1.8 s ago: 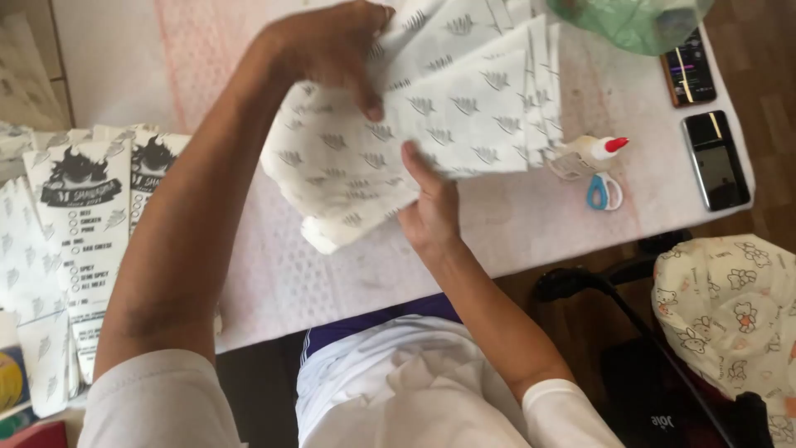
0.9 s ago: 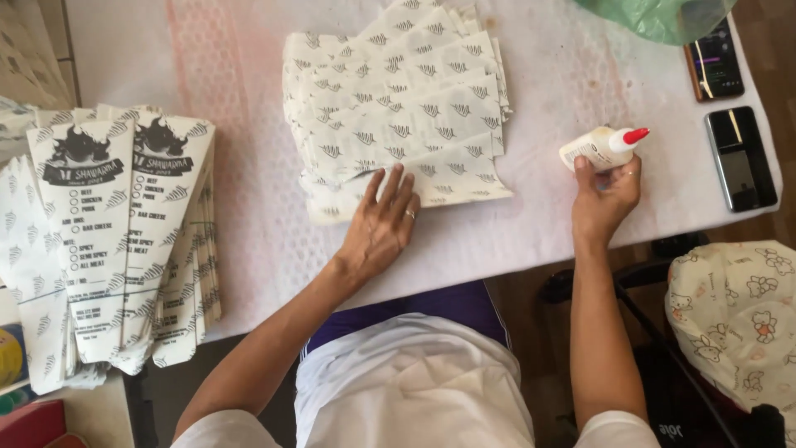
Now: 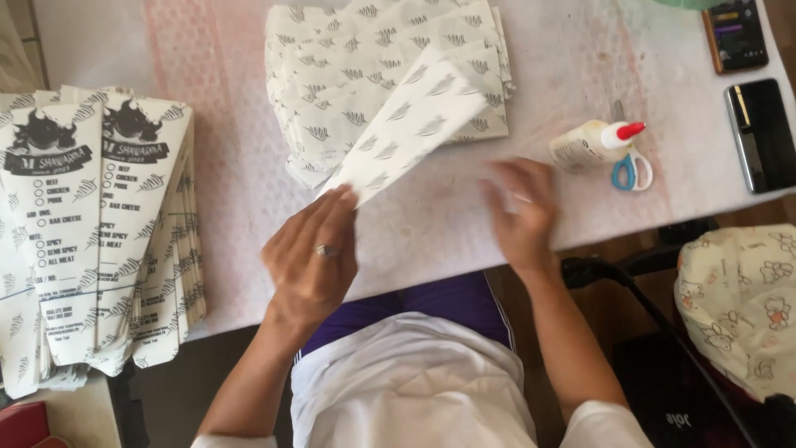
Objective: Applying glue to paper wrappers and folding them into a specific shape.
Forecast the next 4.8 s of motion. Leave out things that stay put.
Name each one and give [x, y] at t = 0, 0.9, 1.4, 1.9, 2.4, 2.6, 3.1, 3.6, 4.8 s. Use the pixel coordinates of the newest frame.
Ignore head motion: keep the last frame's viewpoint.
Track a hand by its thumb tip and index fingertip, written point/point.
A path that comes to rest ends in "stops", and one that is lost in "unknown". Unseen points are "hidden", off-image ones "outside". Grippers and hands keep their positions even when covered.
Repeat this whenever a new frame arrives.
white glue bottle with red nozzle: [591, 143] [591, 143] [591, 143] [591, 143] [587, 146] [587, 147] [505, 220] [416, 300] [687, 305]
tapered printed paper wrapper: [404, 128] [425, 207] [421, 209] [426, 212] [431, 204] [429, 206] [420, 209] [420, 209] [428, 212]
left hand: [349, 204]/[360, 196] [428, 242]/[426, 229] [430, 242]/[422, 227] [418, 236]/[421, 229] [418, 233]/[415, 235] [464, 224]/[450, 205] [479, 227]/[469, 202] [452, 278]/[463, 311] [417, 244]/[410, 234]
right hand: [481, 179]/[489, 169] [576, 263]/[579, 267] outside/[779, 356] unknown

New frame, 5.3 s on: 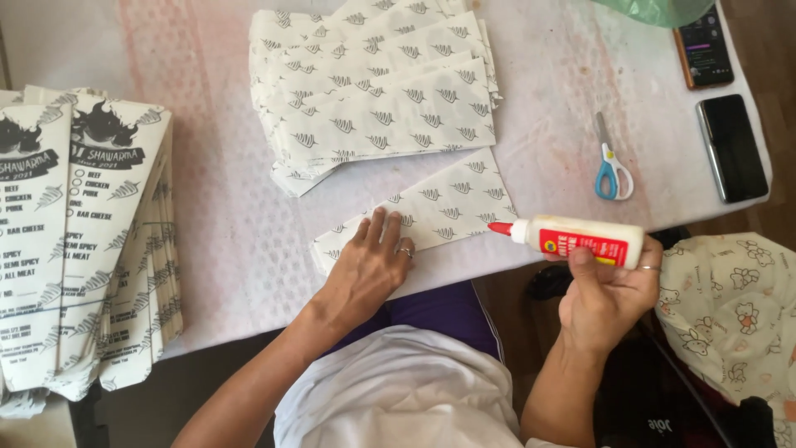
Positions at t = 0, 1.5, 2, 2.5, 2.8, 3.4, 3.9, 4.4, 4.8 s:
white glue bottle with red nozzle: [578, 240] [698, 306] [535, 230] [578, 219] [574, 217] [666, 297] [536, 227] [561, 215] [561, 216]
left hand: [404, 253]/[400, 240] [384, 203]/[374, 216] [383, 205]/[381, 207] stops
right hand: [580, 246]/[614, 239] [688, 331]/[713, 332] [533, 243]/[574, 232] [581, 215]/[614, 217] [580, 212]/[611, 214] [663, 315]/[705, 310] [542, 241]/[590, 232] [567, 212]/[602, 208] [571, 213]/[604, 210]

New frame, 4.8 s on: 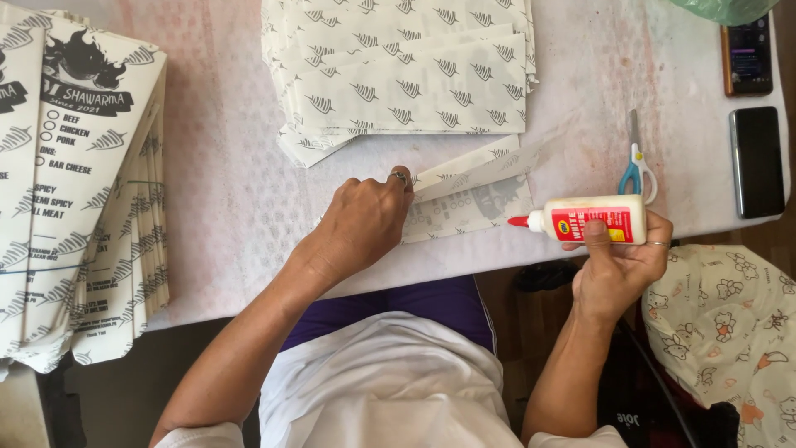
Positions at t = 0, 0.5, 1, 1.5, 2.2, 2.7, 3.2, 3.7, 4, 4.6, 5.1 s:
white glue bottle with red nozzle: [588, 220] [544, 224] [439, 240] [408, 236] [588, 205] [598, 210] stops
tapered printed paper wrapper: [435, 202] [433, 202] [430, 203] [433, 189] [428, 202] [424, 205] [431, 203] [392, 211] [183, 160] [229, 186] [229, 186]
tapered printed paper wrapper: hidden hidden hidden hidden hidden hidden hidden [400, 88] [396, 98] [430, 207] [428, 202]
left hand: [396, 190]/[394, 196] [391, 187]/[394, 175] [396, 178]/[397, 174] [402, 179]/[403, 177] [408, 240]/[410, 242] [358, 270]/[358, 257] [420, 228]/[421, 186] [350, 222]/[353, 218] [139, 205]/[141, 202] [310, 204]/[310, 201] [406, 235]/[401, 218]
right hand: [594, 217]/[628, 217] [546, 219]/[583, 213] [447, 234]/[486, 216] [436, 231]/[465, 207] [565, 189]/[571, 177] [487, 264]/[497, 208] [469, 262]/[496, 202] [462, 96]/[474, 37] [459, 99]/[472, 51] [487, 171]/[478, 158] [585, 199]/[631, 177]

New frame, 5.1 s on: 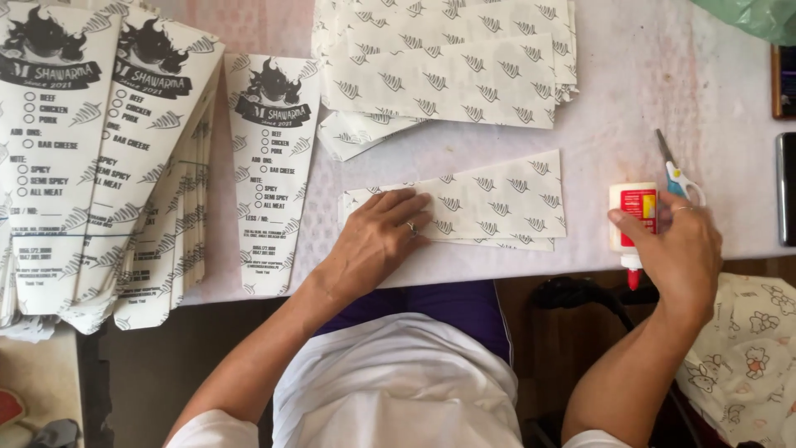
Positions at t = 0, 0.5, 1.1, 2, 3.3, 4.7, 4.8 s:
white glue bottle with red nozzle: [633, 223] [672, 233] [656, 252] [536, 243] [645, 229] [429, 227] [454, 225]
tapered printed paper wrapper: [455, 203] [455, 203] [454, 202] [457, 193] [457, 199] [461, 191] [459, 185]
tapered printed paper wrapper: [473, 243] [481, 245] [487, 253] stops
left hand: [431, 234]/[428, 218] [429, 240]/[435, 220] [429, 229]/[416, 227] [430, 220]/[423, 221] [423, 193]/[415, 193] [428, 188]/[422, 183] [426, 195]/[421, 185]
right hand: [614, 213]/[664, 195] [681, 237]/[688, 213] [658, 260]/[683, 236] [517, 250]/[561, 240] [633, 225]/[680, 213] [425, 238]/[456, 219] [460, 233]/[489, 215]

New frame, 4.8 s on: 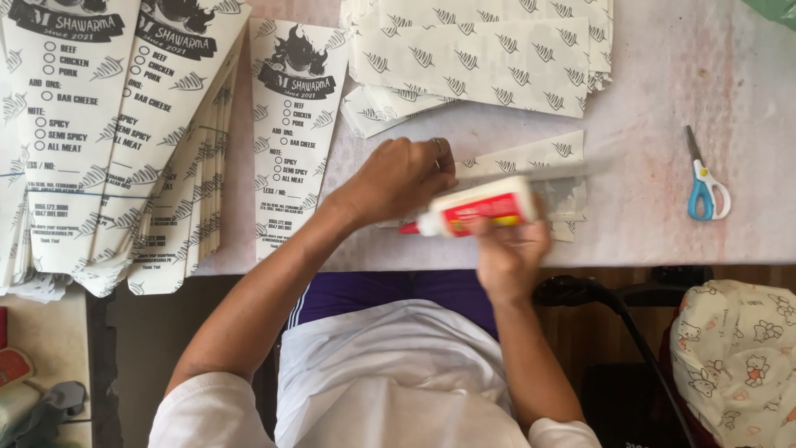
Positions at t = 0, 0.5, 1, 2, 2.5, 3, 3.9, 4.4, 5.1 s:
white glue bottle with red nozzle: [479, 209] [647, 207] [654, 208] [654, 208] [654, 208] [654, 208] [708, 227] [679, 249] [637, 248]
tapered printed paper wrapper: [485, 169] [478, 184] [478, 185] [483, 183] [487, 179] [248, 49] [283, 132] stops
tapered printed paper wrapper: [557, 233] [557, 233] [557, 233] [557, 233] [502, 222] [488, 189] [514, 191] [522, 185] [501, 183]
left hand: [450, 177]/[445, 167] [437, 220]/[445, 222] [449, 224]/[451, 223] [450, 220]/[461, 201] [463, 195]/[461, 160] [236, 144]/[230, 105] [450, 227]/[459, 204] [467, 210]/[477, 206] [477, 219]/[454, 211]
right hand: [481, 218]/[512, 202] [655, 198]/[676, 183] [539, 215]/[538, 213] [513, 217]/[535, 171] [541, 174]/[591, 126] [506, 228]/[525, 178] [679, 222]/[690, 218] [663, 253]/[703, 238] [627, 256]/[669, 245]

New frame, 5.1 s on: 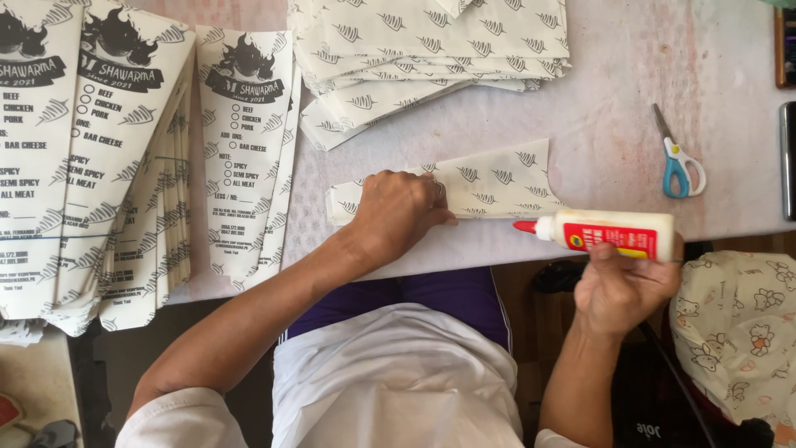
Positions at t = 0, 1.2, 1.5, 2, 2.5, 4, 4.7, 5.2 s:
white glue bottle with red nozzle: [608, 234] [618, 232] [558, 227] [433, 216] [559, 202] [612, 169] [612, 169] [611, 190]
tapered printed paper wrapper: [448, 188] [450, 192] [454, 194] [455, 181] [451, 189] [449, 197] [258, 152] [239, 168]
tapered printed paper wrapper: [455, 5] [455, 5] [455, 5] [455, 5] [455, 5] outside [433, 163] [454, 198]
left hand: [453, 218]/[428, 212] [450, 178]/[431, 172] [448, 169]/[432, 170] [448, 154]/[437, 156] [439, 208]/[441, 185] [408, 206]/[402, 200] [292, 186]/[235, 153] [441, 246]/[431, 225]
right hand: [602, 242]/[643, 227] [612, 234]/[650, 233] [552, 233]/[586, 227] [428, 226]/[458, 213] [565, 206]/[585, 187] [447, 13]/outside [546, 166]/[523, 170] [607, 196]/[652, 175]

